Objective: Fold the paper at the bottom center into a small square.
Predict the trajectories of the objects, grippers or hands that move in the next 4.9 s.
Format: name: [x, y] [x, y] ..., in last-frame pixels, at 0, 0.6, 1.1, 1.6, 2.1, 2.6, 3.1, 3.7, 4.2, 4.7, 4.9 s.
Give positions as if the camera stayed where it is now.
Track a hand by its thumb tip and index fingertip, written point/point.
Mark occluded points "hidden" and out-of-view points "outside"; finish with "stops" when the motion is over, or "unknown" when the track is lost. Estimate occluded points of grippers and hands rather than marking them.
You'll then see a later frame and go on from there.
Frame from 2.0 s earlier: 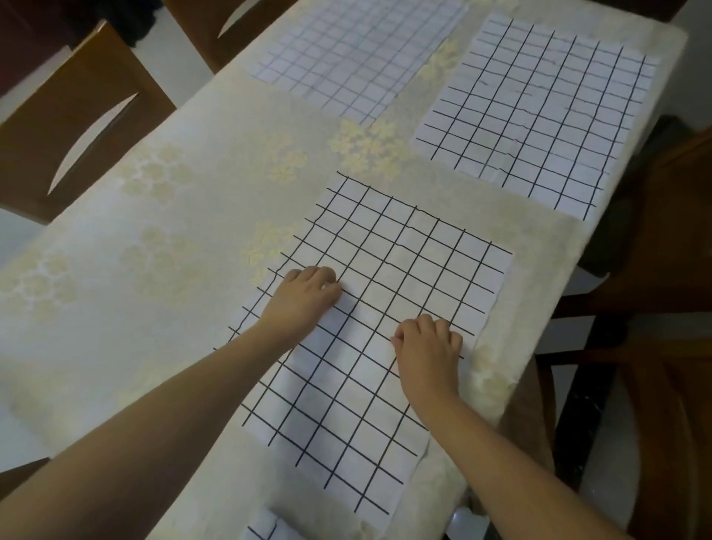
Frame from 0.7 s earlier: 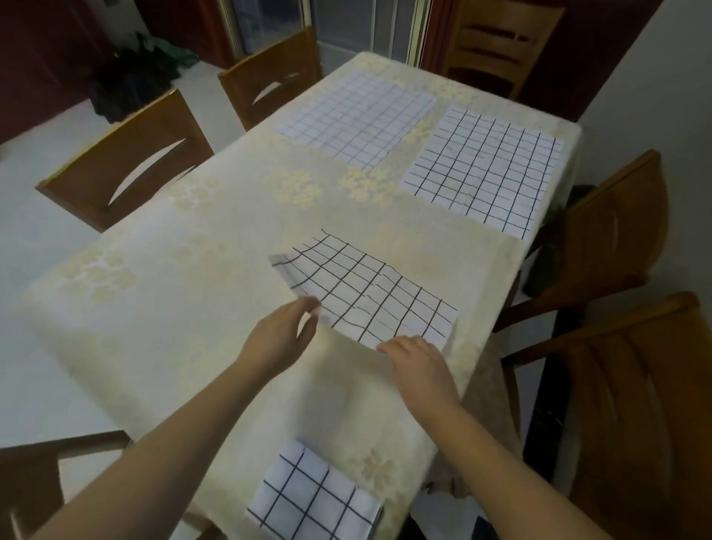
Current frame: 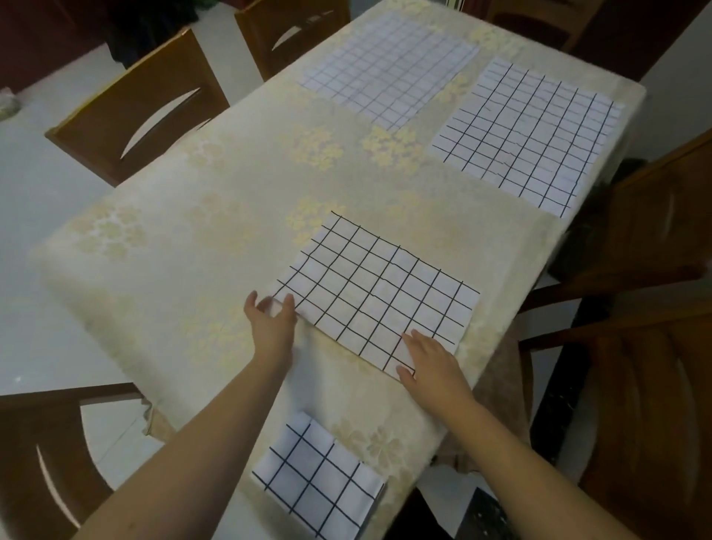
white grid-patterned sheet: [378, 296] [393, 296] [422, 322] [424, 325] [414, 322] [407, 323] [403, 320] [401, 340] [398, 332] [407, 330] [414, 334]
left hand: [290, 295]/[258, 292] [321, 284]/[321, 285] [394, 348]/[397, 345] [385, 333]/[390, 323] [371, 294]/[368, 291] [369, 298]/[369, 294] [362, 301]/[361, 299] [350, 303]/[371, 311] [390, 306]/[402, 294] [358, 296]/[361, 315] [371, 329]/[370, 333]
right hand: [398, 359]/[406, 328] [400, 364]/[407, 332] [456, 355]/[451, 340] [472, 360]/[468, 346] [465, 338]/[467, 332] [442, 340]/[443, 335] [438, 334]/[436, 327] [467, 322]/[459, 313] [421, 329]/[425, 313] [442, 318]/[437, 316] [450, 319]/[446, 317]

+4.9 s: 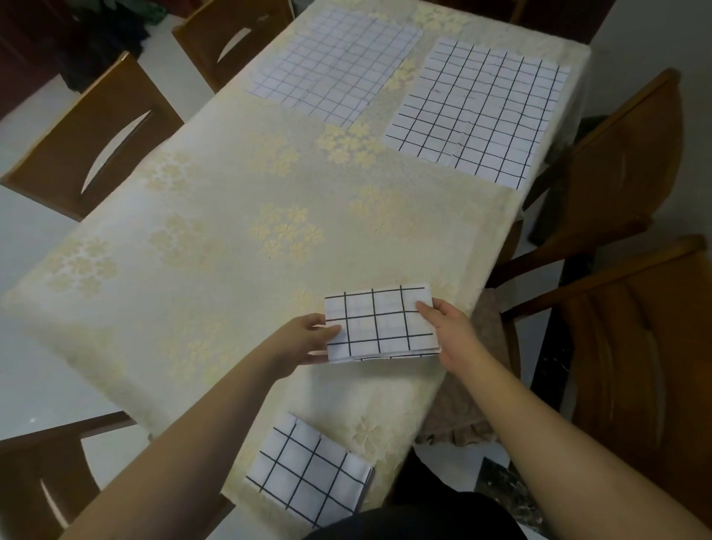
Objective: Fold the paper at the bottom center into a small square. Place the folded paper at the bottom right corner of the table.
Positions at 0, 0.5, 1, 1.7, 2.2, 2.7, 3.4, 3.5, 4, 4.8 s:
white grid-patterned sheet: [380, 324] [370, 366] [356, 450] [333, 509] [315, 485] [316, 467] [312, 462] stops
left hand: [340, 325]/[341, 329] [323, 356]/[317, 356] [302, 436]/[304, 441] [278, 505]/[279, 513] [263, 465]/[260, 472] [267, 444]/[262, 447] [291, 471]/[308, 432] [298, 473]/[315, 430] [297, 470]/[311, 419] [261, 495]/[295, 412]
right hand: [415, 304]/[413, 303] [423, 369]/[416, 368] [414, 473]/[407, 467] [395, 539]/[393, 539] [367, 514]/[366, 516] [361, 487]/[367, 491] [327, 478]/[354, 444] [315, 469]/[341, 436] [326, 472]/[358, 440] [347, 494]/[383, 451]

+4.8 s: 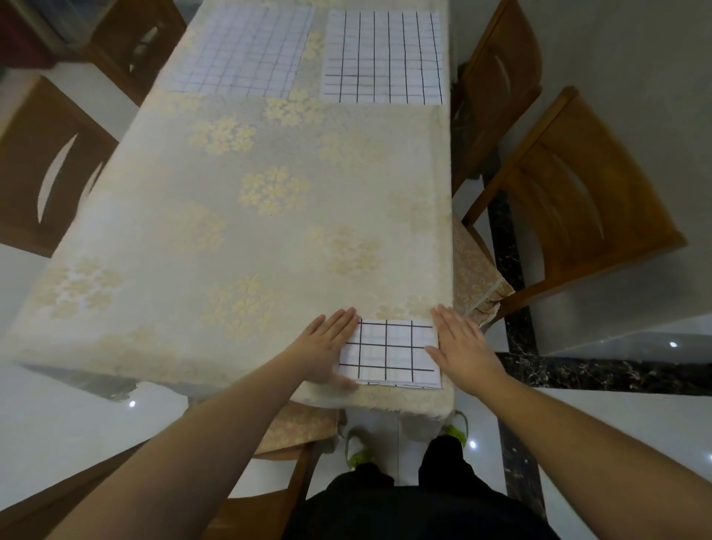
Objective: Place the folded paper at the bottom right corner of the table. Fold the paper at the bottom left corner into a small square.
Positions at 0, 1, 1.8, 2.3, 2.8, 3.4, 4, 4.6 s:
left hand: [360, 379]/[355, 312] outside outside outside outside outside outside outside
right hand: [427, 339]/[437, 304] [381, 525]/[364, 476] outside outside outside outside outside outside

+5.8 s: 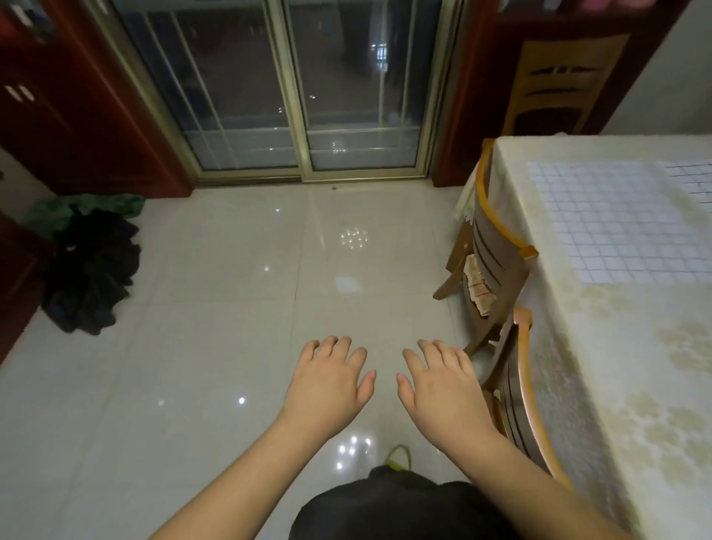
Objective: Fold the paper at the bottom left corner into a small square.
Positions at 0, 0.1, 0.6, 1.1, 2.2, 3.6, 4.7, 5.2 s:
white grid-patterned sheet: [623, 220] [623, 220] [623, 220] [623, 220] [623, 220] [605, 213] [636, 205] [626, 238]
left hand: [367, 373]/[352, 364] [376, 339]/[361, 334] [403, 233]/[392, 237] [402, 143]/[398, 151] [560, 122]/[561, 133] [551, 169]/[547, 167] [641, 159]/[643, 153] [647, 233]/[647, 239]
right hand: [404, 375]/[412, 366] [412, 338]/[419, 333] [430, 242]/[437, 251] [420, 158]/[427, 170] [564, 140]/[570, 156] [556, 193]/[573, 199] [573, 201]/[591, 213] [587, 249]/[606, 259]

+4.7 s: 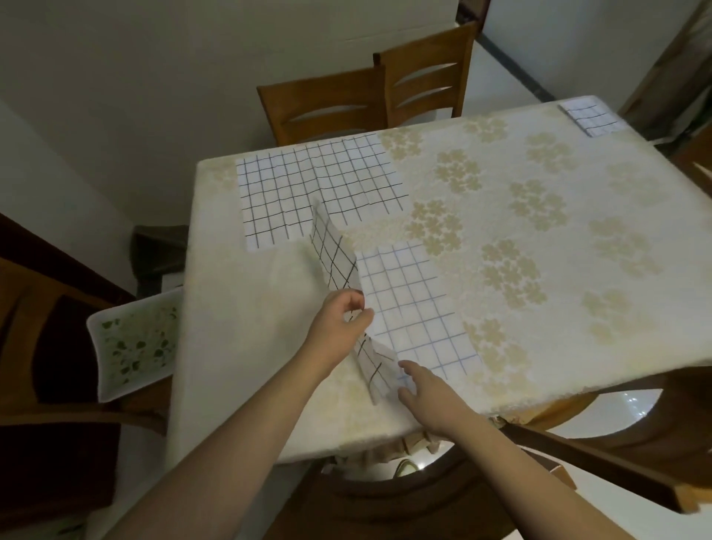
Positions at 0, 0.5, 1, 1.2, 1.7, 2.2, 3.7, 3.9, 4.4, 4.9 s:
white grid-patterned sheet: [384, 306] [401, 312] [397, 319] [397, 320] [398, 321] [387, 330] [377, 329] [369, 335] [357, 315] [348, 351]
left hand: [370, 311]/[367, 309] [458, 313]/[458, 312] [345, 324]/[343, 320] [349, 314]/[349, 325] [357, 317]/[350, 316] [340, 323]/[335, 324] [341, 312]/[332, 284] [336, 307]/[339, 292] [300, 303]/[301, 302] [289, 306]/[288, 308]
right hand: [397, 385]/[398, 357] [468, 372]/[464, 348] [450, 330]/[452, 309] [433, 316]/[434, 296] [430, 327]/[431, 304] [432, 318]/[435, 297] [428, 306]/[431, 301] [423, 300]/[419, 291] [418, 300]/[420, 299] [405, 314]/[406, 322]

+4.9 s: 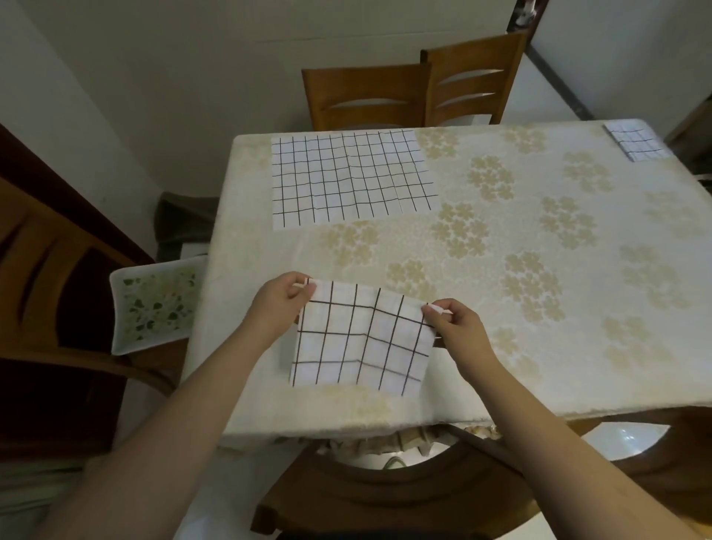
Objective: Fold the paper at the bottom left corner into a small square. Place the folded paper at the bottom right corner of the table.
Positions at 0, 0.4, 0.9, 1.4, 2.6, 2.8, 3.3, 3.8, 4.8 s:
white grid-patterned sheet: [363, 337] [363, 345] [356, 347] [365, 346] [372, 343] [380, 326] [357, 366] [357, 367] outside
left hand: [313, 284]/[313, 286] [355, 314]/[359, 313] [344, 311]/[347, 293] [328, 357]/[322, 340] [343, 331]/[341, 335] [364, 317]/[366, 312] [321, 366]/[320, 363] [310, 355]/[314, 352] [364, 471]/[372, 471]
right hand: [426, 308]/[426, 316] [390, 320]/[383, 326] [388, 336]/[361, 325] [441, 340]/[439, 331] [414, 353]/[409, 349] [425, 333]/[412, 342] [391, 355]/[386, 357] [394, 360]/[388, 356] outside

